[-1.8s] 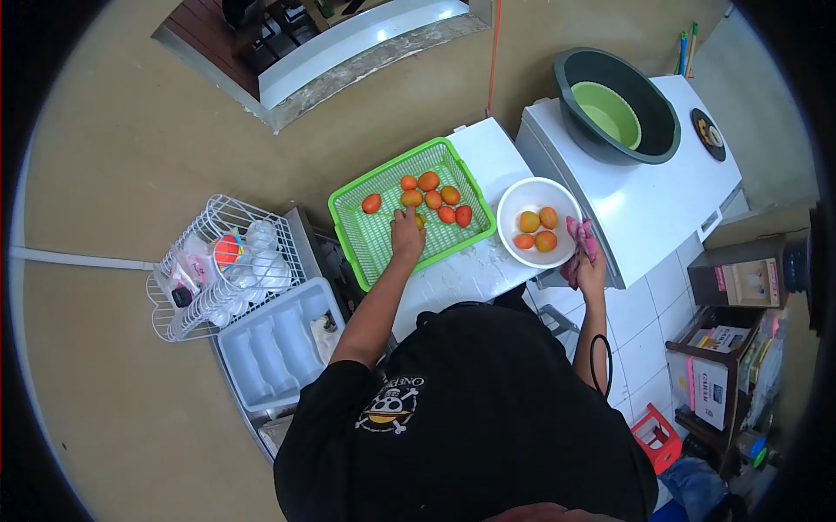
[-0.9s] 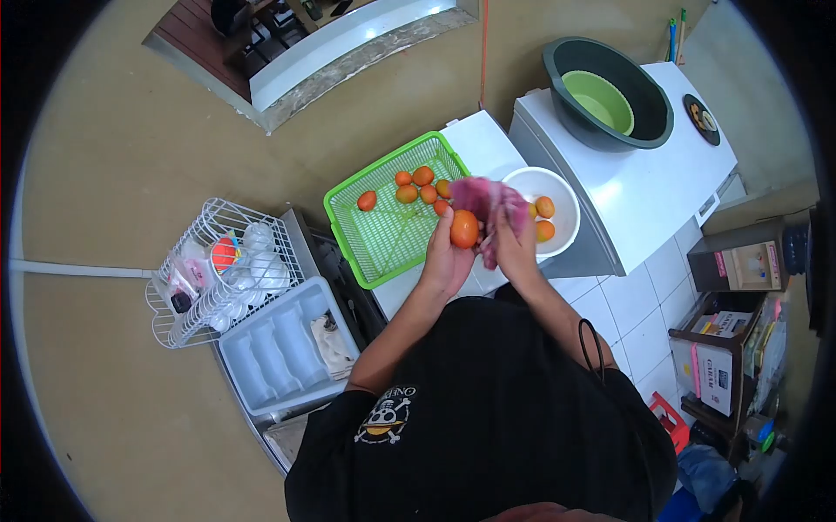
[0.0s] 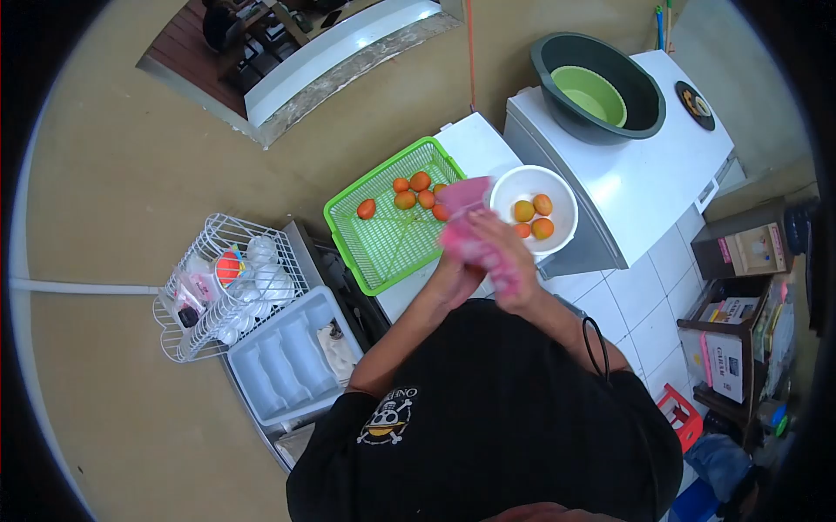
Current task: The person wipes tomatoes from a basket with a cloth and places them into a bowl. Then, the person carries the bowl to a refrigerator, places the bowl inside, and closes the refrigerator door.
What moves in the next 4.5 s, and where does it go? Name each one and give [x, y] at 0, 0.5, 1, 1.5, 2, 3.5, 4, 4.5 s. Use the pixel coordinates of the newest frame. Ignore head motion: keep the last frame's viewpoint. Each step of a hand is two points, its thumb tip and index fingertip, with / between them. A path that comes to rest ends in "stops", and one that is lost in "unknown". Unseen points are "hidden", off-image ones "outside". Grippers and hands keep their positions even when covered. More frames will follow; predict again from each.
pink checked cloth: [473, 232] [480, 212] [464, 233] [481, 216] [454, 248] [490, 214] [457, 253] [483, 233]
left hand: [465, 227]/[482, 216] [455, 217]/[478, 213] [449, 227]/[474, 216] [433, 227]/[469, 221] [443, 261]/[460, 225] [452, 225]/[473, 219] [449, 238]/[464, 226] [422, 233]/[454, 218]
right hand: [488, 257]/[479, 220] [487, 229]/[474, 203] [479, 260]/[467, 227] [488, 224]/[479, 206] [471, 281]/[454, 252] [493, 230]/[490, 203] [477, 280]/[455, 256] [497, 243]/[486, 219]

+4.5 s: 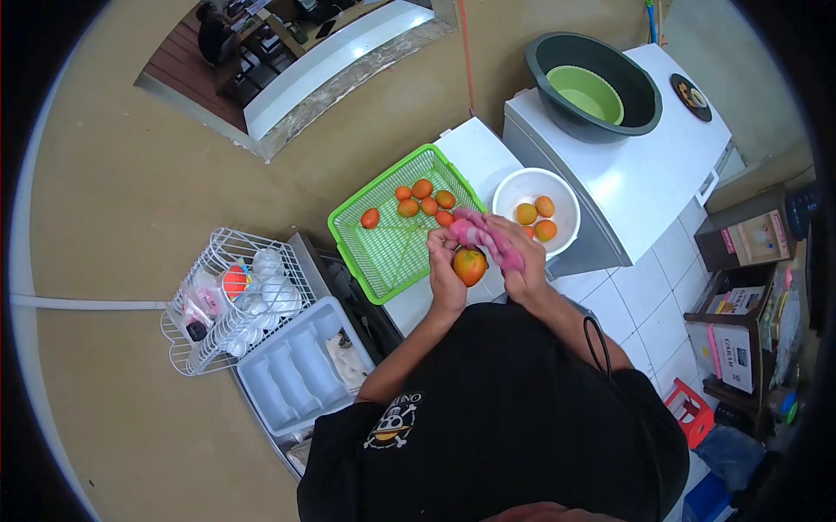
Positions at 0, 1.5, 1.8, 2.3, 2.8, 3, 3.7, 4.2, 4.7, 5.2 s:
pink checked cloth: [486, 239] [614, 250] [619, 244] [642, 248] [649, 247] [640, 241] [484, 234] [509, 212] [498, 223] [518, 224]
orange-yellow tomato with green top: [469, 265] hidden [516, 222] stops
oblong red-orange tomato: [370, 218] [370, 218] [370, 218] [370, 218] [376, 218] [377, 221] [432, 236] [497, 256] [493, 251] [493, 245]
left hand: [426, 241]/[457, 225] [537, 229]/[535, 207] [524, 206]/[518, 189] [400, 227]/[385, 208] [385, 230]/[366, 212] [386, 226]/[364, 212] [472, 217]/[489, 218] [480, 228]/[500, 233] [483, 229]/[502, 230] [476, 226]/[499, 225]
right hand: [501, 248]/[489, 224] [631, 252]/[625, 237] [645, 244]/[634, 227] [671, 251]/[659, 231] [679, 254]/[670, 236] [669, 243]/[657, 224] [495, 246]/[485, 220] [512, 238]/[503, 210] [509, 230]/[492, 218] [527, 245]/[519, 211]

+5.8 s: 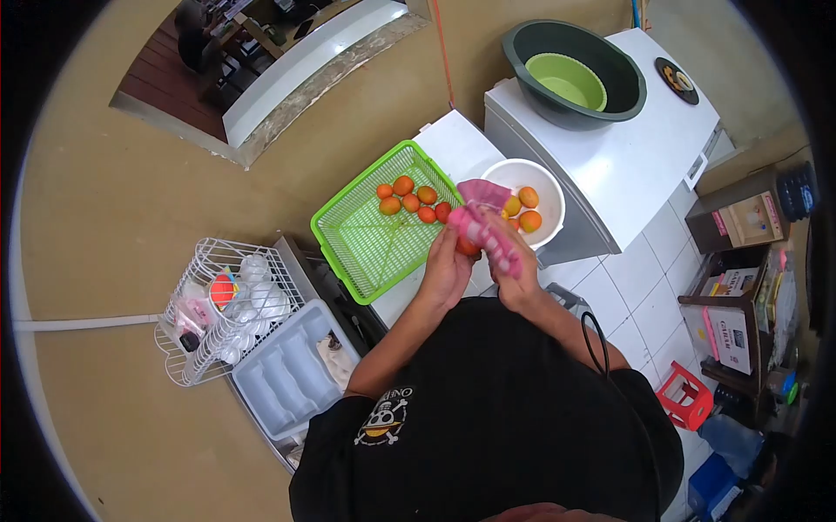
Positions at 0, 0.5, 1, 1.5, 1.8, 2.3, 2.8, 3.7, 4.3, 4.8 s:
pink checked cloth: [485, 224] [481, 212] [463, 244] [486, 223] [477, 221] [467, 214] [491, 243] [497, 248] [490, 242] [516, 199]
oblong red-orange tomato: [468, 243] [466, 235] [467, 239] [469, 242] [465, 243] [462, 247] [465, 230] [461, 231] [449, 221] [452, 222]
right hand: [493, 246]/[482, 214] [486, 226]/[480, 197] [482, 265]/[468, 232] [493, 239]/[483, 209] [479, 229]/[463, 208] [478, 225]/[472, 209] [516, 212]/[487, 206] [527, 210]/[493, 212] [501, 255]/[481, 230] [512, 220]/[510, 192]

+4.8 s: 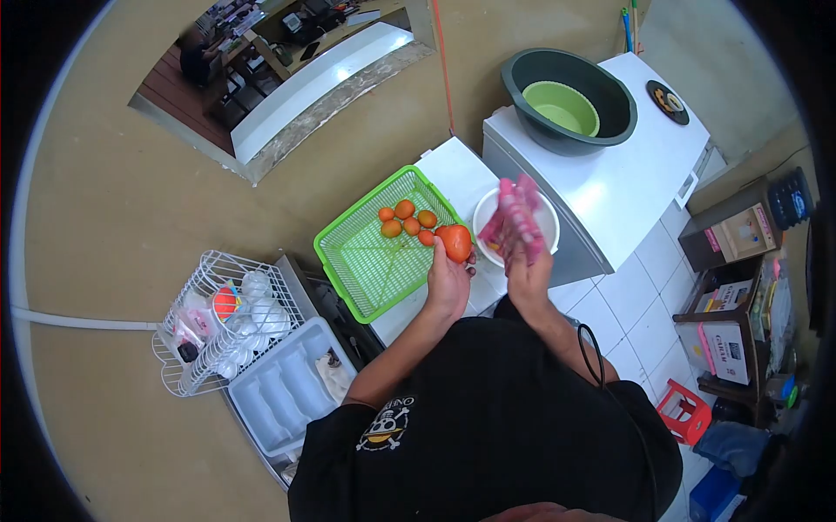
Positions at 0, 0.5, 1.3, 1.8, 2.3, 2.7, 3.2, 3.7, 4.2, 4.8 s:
pink checked cloth: [513, 219] [470, 242] [504, 231] [587, 253] [614, 270] [581, 240] [574, 235] [448, 241] [456, 244] [474, 239]
oblong red-orange tomato: [453, 243] [466, 245] [486, 249] [474, 215] [518, 214] [506, 210] stops
greenish-orange tomato: [391, 228] [391, 228] [391, 228] [391, 228] [391, 228] [393, 230] [395, 232] [417, 250] [451, 277] [489, 269]
left hand: [431, 239]/[459, 231] [444, 235]/[474, 225] [465, 235]/[494, 227] [462, 205]/[476, 211] [515, 221]/[511, 208] [390, 221]/[376, 209] [403, 242]/[388, 224] [412, 237]/[437, 231] [425, 259]/[452, 253] [453, 252]/[464, 238]
right hand: [510, 239]/[508, 213] [476, 277]/[472, 240] [499, 252]/[499, 212] [614, 258]/[597, 252] [642, 279]/[627, 269] [604, 240]/[588, 239] [598, 233]/[583, 230] [454, 278]/[445, 245] [473, 264]/[458, 245] [495, 264]/[470, 248]

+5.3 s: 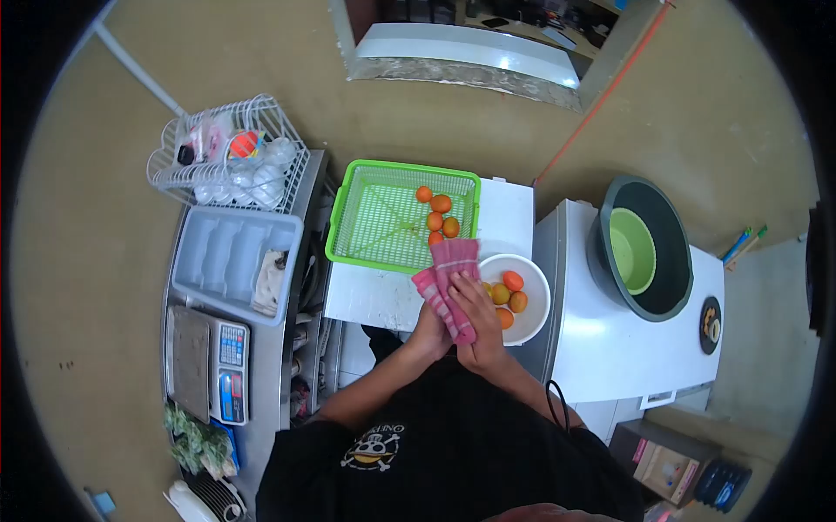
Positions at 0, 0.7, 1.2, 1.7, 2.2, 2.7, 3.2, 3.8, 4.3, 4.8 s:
pink checked cloth: [448, 284] [476, 291] [471, 297] [470, 297] [455, 302] [479, 288] [480, 274] [488, 269] [477, 287] [504, 275]
greenish-orange tomato: hidden hidden hidden [457, 312] [458, 312] [460, 312] [466, 303] [470, 294] [473, 294] [477, 294]
left hand: [440, 280]/[463, 274] [464, 279]/[485, 271] [457, 279]/[479, 272] [448, 276]/[464, 268] [443, 283]/[463, 273] [451, 274]/[474, 271] [455, 269]/[478, 267] [461, 263]/[485, 259] [460, 276]/[480, 266] [464, 268]/[487, 265]
right hand: [461, 315]/[453, 286] [486, 314]/[481, 285] [482, 328]/[476, 302] [480, 316]/[481, 289] [464, 322]/[456, 298] [489, 320]/[489, 292] [485, 307]/[483, 279] [499, 292]/[497, 265] [489, 319]/[479, 294] [505, 300]/[512, 269]

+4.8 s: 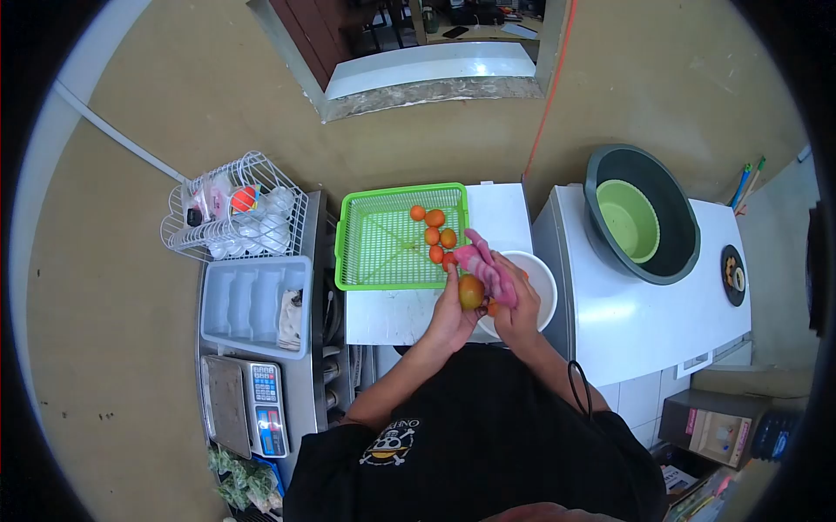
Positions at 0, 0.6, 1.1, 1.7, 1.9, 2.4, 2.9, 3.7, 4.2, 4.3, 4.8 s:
pink checked cloth: [486, 268] [481, 270] [465, 280] [485, 271] [559, 275] [598, 315] [585, 284] [476, 259] [464, 280] [488, 269] [461, 287]
greenish-orange tomato: [470, 292] [463, 293] [470, 299] [479, 307] [515, 290] [518, 299] stops
small red tomato: [436, 253] [436, 253] [436, 253] [436, 253] [436, 253] [436, 253] [431, 247] [468, 292] [469, 292] [469, 292] hidden
left hand: [452, 270]/[475, 263] [452, 269]/[474, 264] [446, 276]/[466, 267] [468, 278]/[486, 275] [518, 289]/[510, 284] [430, 241]/[415, 246] [426, 237]/[427, 242] [452, 274]/[472, 273] [462, 276]/[475, 267] [459, 279]/[477, 277] [452, 276]/[473, 275]
right hand: [493, 291]/[492, 261] [490, 291]/[484, 262] [479, 304]/[469, 274] [484, 299]/[481, 272] [567, 287]/[564, 268] [613, 316]/[613, 308] [604, 284]/[599, 275] [479, 272]/[470, 257] [477, 297]/[470, 272] [488, 289]/[485, 264] [479, 298]/[471, 275]

